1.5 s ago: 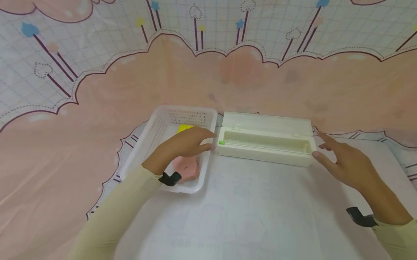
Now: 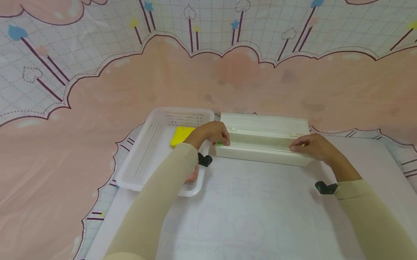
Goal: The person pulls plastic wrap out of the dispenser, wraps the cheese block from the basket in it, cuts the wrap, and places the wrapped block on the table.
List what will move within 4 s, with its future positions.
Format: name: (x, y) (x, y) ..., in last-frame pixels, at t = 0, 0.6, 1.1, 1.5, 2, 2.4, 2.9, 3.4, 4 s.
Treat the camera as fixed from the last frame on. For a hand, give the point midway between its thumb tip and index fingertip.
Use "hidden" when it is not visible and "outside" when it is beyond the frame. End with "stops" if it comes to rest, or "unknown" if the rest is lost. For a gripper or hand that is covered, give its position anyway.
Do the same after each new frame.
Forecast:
left hand: (224, 145) (224, 142) (224, 140) (224, 136) (224, 133) stops

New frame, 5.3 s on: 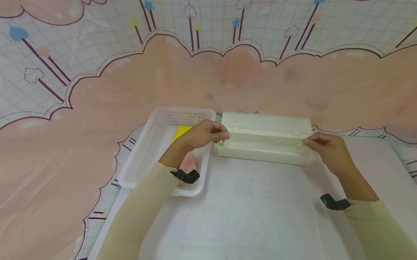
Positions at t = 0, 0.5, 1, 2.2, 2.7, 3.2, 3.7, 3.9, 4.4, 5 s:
clear plastic wrap sheet: (265, 142) (266, 147) (268, 150) (271, 160) (272, 172) (272, 183) (268, 193) (267, 193) (265, 195) (264, 196)
left hand: (224, 138) (222, 148) (221, 153) (215, 169) (211, 189) (212, 212) (215, 235) (219, 233) (219, 232) (223, 221)
right hand: (299, 142) (304, 151) (311, 155) (327, 170) (335, 185) (337, 197) (318, 224) (309, 225) (299, 232) (291, 219)

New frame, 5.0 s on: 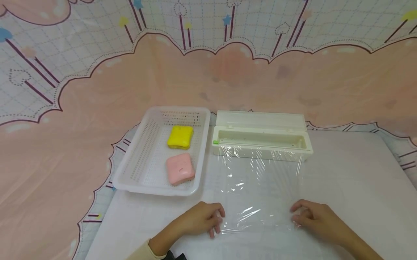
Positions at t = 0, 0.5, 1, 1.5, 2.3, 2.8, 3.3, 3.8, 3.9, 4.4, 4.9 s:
clear plastic wrap sheet: (259, 194) (258, 195) (258, 198) (257, 201) (255, 204) stops
left hand: (219, 220) (217, 228) (223, 214) (223, 214) (222, 214) (190, 160) (176, 147) (174, 158) (174, 159) (173, 160) (169, 159)
right hand: (287, 216) (287, 227) (285, 212) stops

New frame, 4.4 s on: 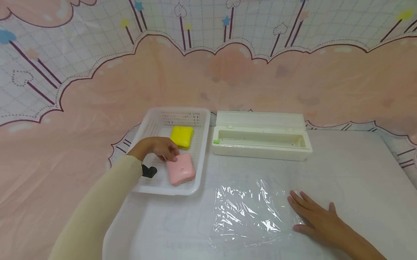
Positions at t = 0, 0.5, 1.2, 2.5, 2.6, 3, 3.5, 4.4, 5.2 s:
pink cheese block: (180, 168) (178, 168) (175, 159) (254, 190) (256, 192) (257, 197) (257, 201) stops
clear plastic wrap sheet: (255, 203) (255, 203) (255, 203) (255, 203) (255, 203) (255, 203) (255, 203) (255, 203) (257, 195)
left hand: (173, 160) (169, 159) (161, 154) (237, 191) (239, 193) (241, 198) (241, 203) (233, 215) (216, 221)
right hand: (284, 213) (284, 213) (284, 213) (284, 213) (284, 213) (284, 213) (285, 213) (295, 224) (291, 227)

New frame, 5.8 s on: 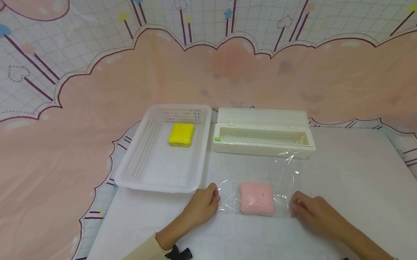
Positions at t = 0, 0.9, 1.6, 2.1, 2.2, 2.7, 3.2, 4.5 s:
pink cheese block: (257, 199) (257, 198) (257, 194) (257, 171) (256, 169) (255, 166) stops
clear plastic wrap sheet: (257, 186) (259, 186) (258, 182) (258, 169) (258, 167) (256, 165) stops
green slide cutter: (217, 139) (217, 139) (217, 139) (217, 139) (217, 139) (217, 139) (217, 139) (226, 139)
left hand: (213, 198) (245, 211) (246, 194) (244, 164) (244, 161) (246, 156) (218, 146) (214, 139)
right hand: (288, 209) (262, 215) (259, 198) (259, 164) (259, 161) (257, 159) (247, 143) (225, 138)

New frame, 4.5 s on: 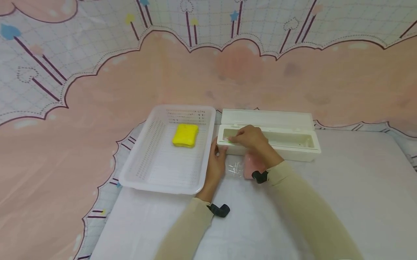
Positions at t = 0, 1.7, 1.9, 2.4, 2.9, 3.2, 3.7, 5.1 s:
pink cheese block: (254, 166) (254, 166) (254, 166) (263, 166) (264, 170) (268, 187) (267, 189) (260, 189)
clear plastic wrap sheet: (246, 167) (246, 167) (246, 167) (273, 164) (270, 170) (272, 187) (272, 193) (268, 187)
green slide cutter: (229, 141) hidden (316, 148) stops
left hand: (218, 141) (218, 140) (218, 140) (249, 160) (249, 169) (256, 191) (247, 172) (249, 209)

